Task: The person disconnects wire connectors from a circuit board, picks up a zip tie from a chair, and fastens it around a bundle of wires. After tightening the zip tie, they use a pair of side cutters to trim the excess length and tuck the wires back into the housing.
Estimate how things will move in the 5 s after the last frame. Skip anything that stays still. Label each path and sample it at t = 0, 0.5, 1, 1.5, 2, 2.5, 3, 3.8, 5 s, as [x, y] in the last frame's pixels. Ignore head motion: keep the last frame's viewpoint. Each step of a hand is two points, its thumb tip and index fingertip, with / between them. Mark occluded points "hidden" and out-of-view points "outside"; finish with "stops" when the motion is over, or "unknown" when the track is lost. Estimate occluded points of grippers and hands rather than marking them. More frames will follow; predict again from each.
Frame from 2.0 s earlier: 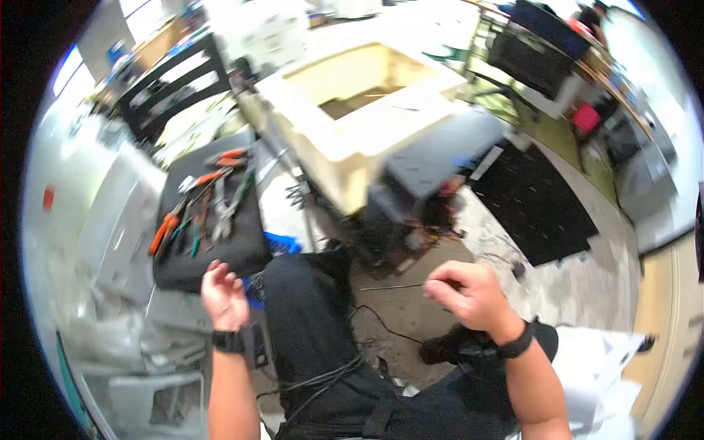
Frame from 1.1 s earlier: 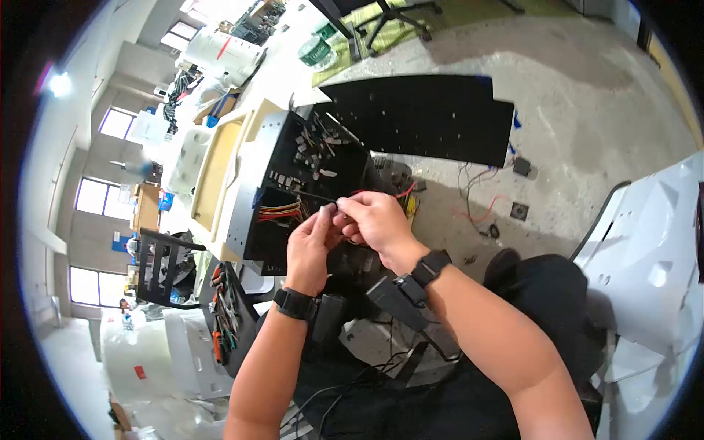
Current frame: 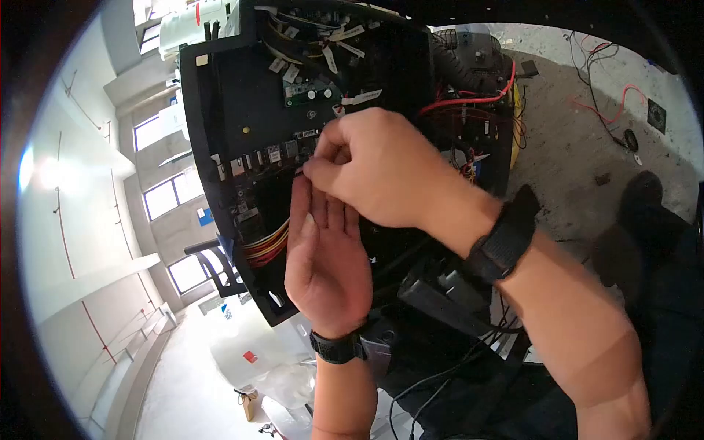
left hand: [298, 226]/[304, 170] [292, 237]/[295, 172] [284, 249]/[275, 187] [287, 259]/[279, 192] [276, 248]/[269, 188] [268, 270]/[280, 233] [278, 258]/[278, 207] [223, 214]/[238, 184] [228, 206]/[239, 184]
right hand: [316, 166]/[330, 166] [321, 162]/[331, 159] [313, 158]/[326, 158] [300, 161]/[308, 161] [260, 176]/[276, 176] [243, 202]/[260, 193] [226, 207]/[257, 211] [249, 202]/[259, 174] [228, 200]/[257, 209]

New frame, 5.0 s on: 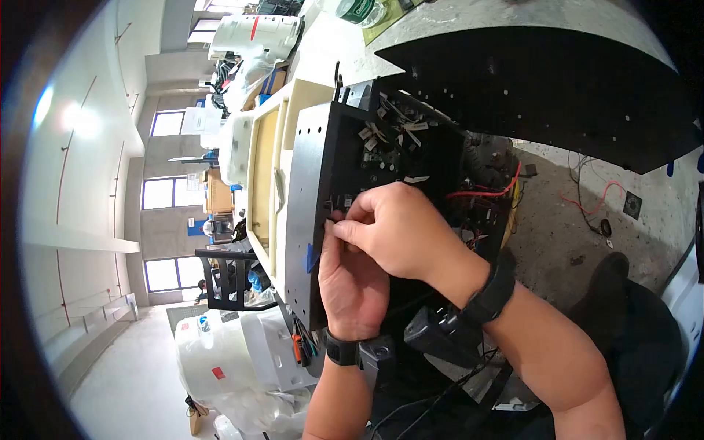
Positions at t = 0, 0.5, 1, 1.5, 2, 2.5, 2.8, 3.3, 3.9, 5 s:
left hand: [327, 225]/[346, 213] [331, 221]/[348, 210] [328, 223]/[349, 212] [328, 223]/[350, 205] [330, 224]/[348, 209] [332, 220]/[352, 228] [331, 226]/[347, 215] [330, 224]/[349, 208] [326, 230]/[348, 208] [332, 225]/[356, 209]
right hand: [337, 221]/[351, 234] [359, 227]/[370, 211] [341, 217]/[351, 228] [352, 229]/[359, 222] [376, 210]/[375, 203] [353, 207]/[357, 236] [341, 230]/[351, 244] [365, 234]/[369, 225] [354, 234]/[365, 227] [367, 228]/[375, 232]

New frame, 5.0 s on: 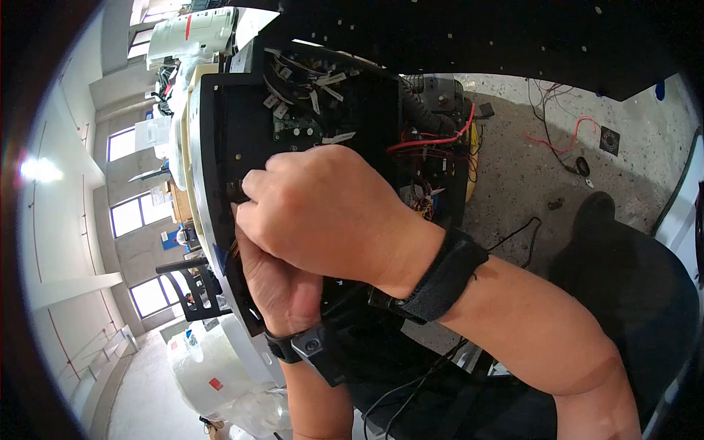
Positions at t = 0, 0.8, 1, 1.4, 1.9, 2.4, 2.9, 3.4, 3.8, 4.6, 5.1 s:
left hand: [236, 217]/[262, 191] [231, 223]/[253, 191] [234, 219]/[253, 186] [236, 220]/[251, 203] [234, 216]/[254, 190] [232, 213]/[249, 189] [236, 221]/[256, 186] [235, 225]/[255, 195] [236, 226]/[261, 200] [233, 230]/[256, 217] [232, 232]/[255, 204]
right hand: [263, 212]/[276, 214] [248, 203]/[268, 225] [247, 203]/[265, 199] [243, 205]/[275, 219] [268, 215]/[274, 214] [252, 209]/[258, 202] [244, 218]/[266, 222] [258, 210]/[285, 202] [263, 225]/[266, 214] [235, 216]/[250, 242] [270, 241]/[271, 240]

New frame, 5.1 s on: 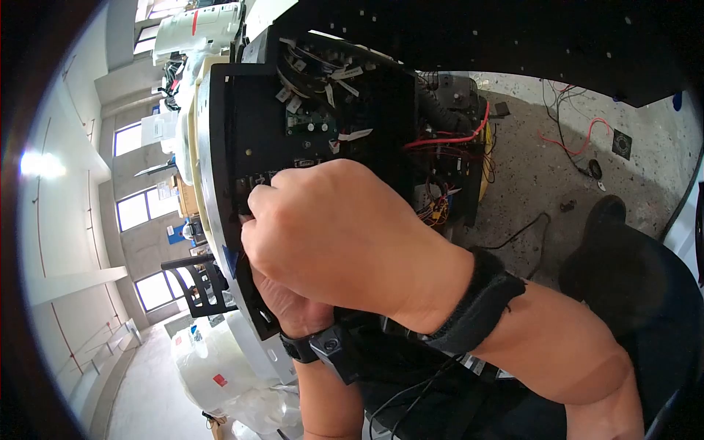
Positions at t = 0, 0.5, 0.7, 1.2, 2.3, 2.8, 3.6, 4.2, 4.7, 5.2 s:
thin metal hex key: hidden hidden hidden [296, 176] hidden [322, 227] [310, 169] [309, 166] [324, 160] [342, 151]
red, yellow and white wire bundle: hidden hidden hidden [266, 250] [268, 335] [268, 341] [267, 336] [269, 332] [262, 329] [272, 260]
left hand: [242, 232]/[267, 203] [247, 226]/[277, 197] [246, 224]/[275, 190] [275, 246]/[318, 213] [249, 316]/[255, 322] [244, 320]/[255, 323] [243, 322]/[253, 325] [241, 322]/[250, 313] [245, 319]/[249, 313] [260, 348]/[267, 357]
right hand: [284, 243]/[284, 243] [297, 214]/[300, 216] [296, 218]/[309, 219] [340, 179]/[351, 171] [332, 183]/[346, 178] [345, 232]/[349, 231] [325, 175]/[330, 173] [329, 174]/[333, 172] [318, 171]/[323, 169] [339, 182]/[346, 174]

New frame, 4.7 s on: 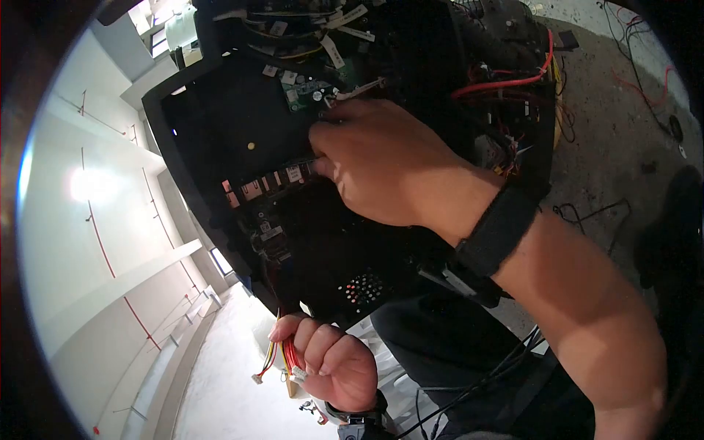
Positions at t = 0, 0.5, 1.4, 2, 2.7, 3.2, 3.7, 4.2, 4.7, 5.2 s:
red, yellow and white wire bundle: [285, 350] [292, 274] [292, 274] [292, 274] [292, 274] [275, 270] [268, 292] [269, 284] [274, 289] [301, 261]
black machine housing with cream top: [324, 167] [324, 167] [284, 207] [292, 178] [299, 167] stops
black hinged door panel: hidden hidden hidden hidden hidden hidden [293, 123] [272, 198] [407, 48] outside
left hand: [274, 332]/[271, 336] [298, 350]/[306, 358] [312, 309]/[259, 298] [306, 265]/[258, 254] [354, 285]/[343, 270] [289, 273]/[280, 241] [259, 315]/[250, 316] [259, 320]/[254, 320] [271, 310]/[262, 298] [308, 261]/[315, 222]
right hand: [333, 155]/[339, 151] [338, 189]/[350, 173] unknown

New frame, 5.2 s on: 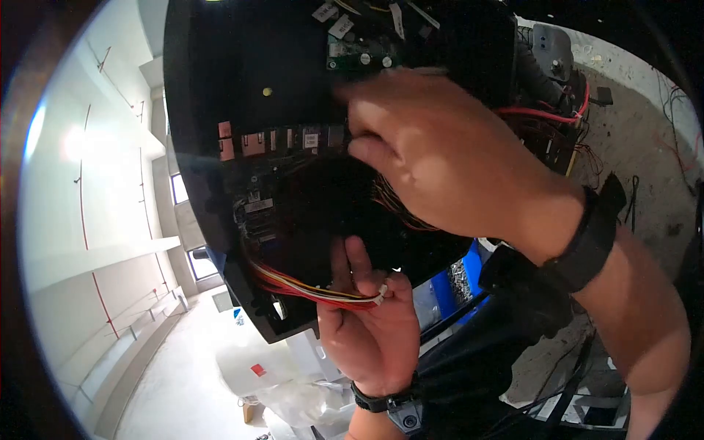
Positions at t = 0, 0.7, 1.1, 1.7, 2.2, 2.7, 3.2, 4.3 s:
thin metal hex key: hidden [329, 160] [324, 162] [316, 159] [387, 128] [458, 104] [384, 104] [343, 124]
red, yellow and white wire bundle: [313, 291] [312, 286] [305, 290] [308, 286] [317, 261] [323, 261] [330, 259] [358, 247]
left hand: [320, 292]/[335, 239] [350, 273]/[348, 232] [341, 277]/[335, 227] [342, 274]/[332, 229] [349, 254]/[340, 224] [343, 246]/[343, 214] [345, 246]/[341, 222] [357, 242]/[351, 223]
right hand: [374, 154]/[375, 145] [378, 161]/[380, 144] [368, 156]/[375, 144] [368, 161]/[366, 142] [500, 102]/[497, 107] [481, 118]/[475, 127] [437, 134]/[431, 127] [357, 119]/[372, 112]

